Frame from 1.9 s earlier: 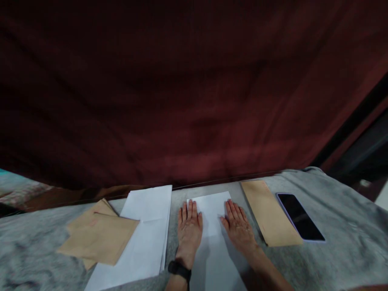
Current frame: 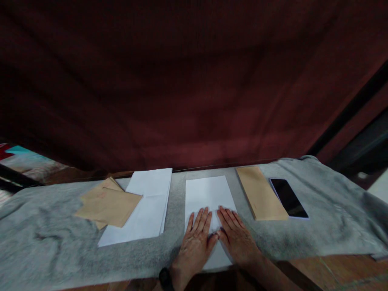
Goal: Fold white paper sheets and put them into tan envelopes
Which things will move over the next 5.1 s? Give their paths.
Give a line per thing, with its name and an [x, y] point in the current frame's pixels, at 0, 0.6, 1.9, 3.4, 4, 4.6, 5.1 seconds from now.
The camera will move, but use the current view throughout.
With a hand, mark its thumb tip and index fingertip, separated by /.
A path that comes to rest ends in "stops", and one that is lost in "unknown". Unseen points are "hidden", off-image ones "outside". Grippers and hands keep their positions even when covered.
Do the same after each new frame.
left hand: [216, 237]/[216, 215] [195, 268]/[213, 243] [188, 215]/[186, 197] [207, 216]/[208, 201] [200, 216]/[195, 200] [212, 213]/[212, 199] [208, 208]/[210, 194]
right hand: [220, 232]/[217, 213] [244, 226]/[230, 213] [237, 211]/[235, 206] [215, 215]/[211, 202] [224, 214]/[228, 198] [225, 209]/[226, 197] [208, 205]/[208, 194]

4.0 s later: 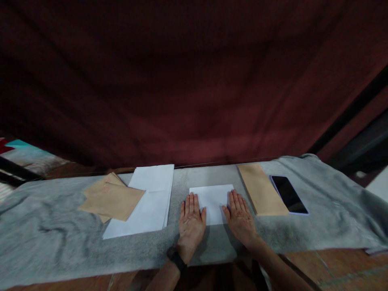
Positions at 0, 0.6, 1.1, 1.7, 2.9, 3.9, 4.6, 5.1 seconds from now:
left hand: [202, 211]/[197, 195] [214, 208]/[213, 194] [209, 203]/[211, 189] [202, 204]/[200, 190] [214, 217]/[217, 200] [213, 213]/[211, 198] [219, 199]/[214, 187] [222, 220]/[219, 203]
right hand: [226, 208]/[230, 194] [227, 204]/[228, 193] [210, 200]/[210, 189] [219, 201]/[222, 188] [217, 214]/[216, 198] [227, 214]/[230, 196] stops

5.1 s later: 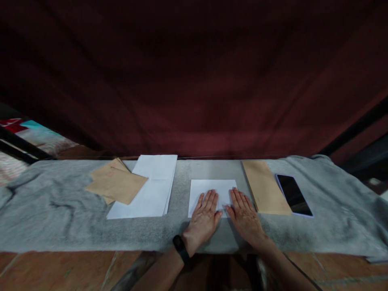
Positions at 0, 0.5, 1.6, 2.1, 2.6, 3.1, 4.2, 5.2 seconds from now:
left hand: [221, 213]/[220, 196] [225, 242]/[221, 213] [226, 251]/[221, 219] [224, 252]/[220, 220] [215, 219]/[213, 199] [218, 221]/[212, 200] [214, 205]/[216, 191] [194, 195]/[189, 187]
right hand: [228, 208]/[231, 192] [230, 206]/[231, 191] [217, 197]/[215, 187] [214, 197]/[212, 186] [215, 198]/[212, 186] [222, 201]/[221, 187] [219, 200]/[219, 187] [227, 199]/[231, 186]

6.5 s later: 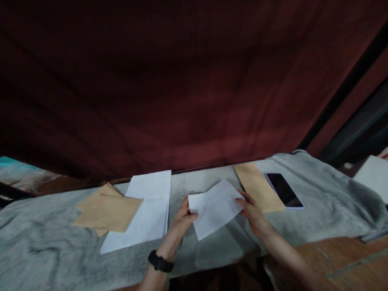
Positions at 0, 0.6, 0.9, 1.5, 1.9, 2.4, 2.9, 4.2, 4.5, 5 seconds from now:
left hand: [200, 215]/[197, 195] [192, 214]/[194, 199] [217, 221]/[215, 204] [206, 221]/[201, 204] [203, 216]/[199, 202] [212, 212]/[211, 198] [204, 211]/[202, 198] [201, 213]/[194, 199] [201, 212]/[195, 198] [217, 220]/[211, 203]
right hand: [237, 199]/[234, 193] [241, 213]/[235, 205] [220, 214]/[218, 200] [221, 217]/[224, 200] [225, 217]/[230, 200] [216, 207]/[216, 195] [217, 207]/[218, 194] [218, 222]/[219, 203] [222, 221]/[223, 203] [223, 220]/[223, 204]

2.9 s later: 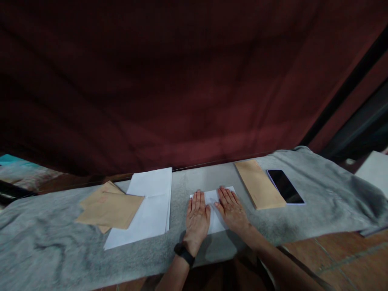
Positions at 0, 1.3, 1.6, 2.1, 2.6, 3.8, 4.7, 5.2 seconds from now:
white paper sheet: [216, 210] [215, 210] [215, 210] [216, 210] [216, 210] [216, 210] [216, 210] [215, 219]
left hand: [205, 208]/[203, 194] [202, 210]/[196, 196] [203, 209]/[196, 195] [218, 216]/[212, 200] [210, 217]/[202, 201] [210, 218]/[201, 201] [197, 205]/[196, 194] [195, 209]/[192, 212]
right hand: [218, 204]/[219, 191] [220, 218]/[221, 200] [223, 217]/[224, 200] [225, 217]/[224, 200] [229, 217]/[234, 199] [222, 207]/[222, 193] [219, 228]/[214, 210] [222, 248]/[213, 220]

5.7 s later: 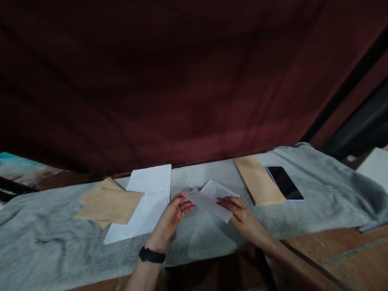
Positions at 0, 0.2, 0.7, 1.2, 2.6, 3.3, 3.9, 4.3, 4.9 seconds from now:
left hand: [187, 200]/[190, 196] [196, 206]/[198, 198] [191, 211]/[202, 205] [201, 209]/[201, 210] [217, 218]/[220, 204] [218, 221]/[217, 202] [208, 215]/[203, 198] [225, 209]/[222, 194] [211, 202]/[207, 189]
right hand: [228, 212]/[217, 204] [227, 215]/[215, 210] [230, 214]/[223, 207] [229, 206]/[229, 203] [229, 201]/[231, 198] [219, 212]/[218, 194] [223, 210]/[224, 193] [227, 209]/[224, 193] [226, 203]/[224, 193]

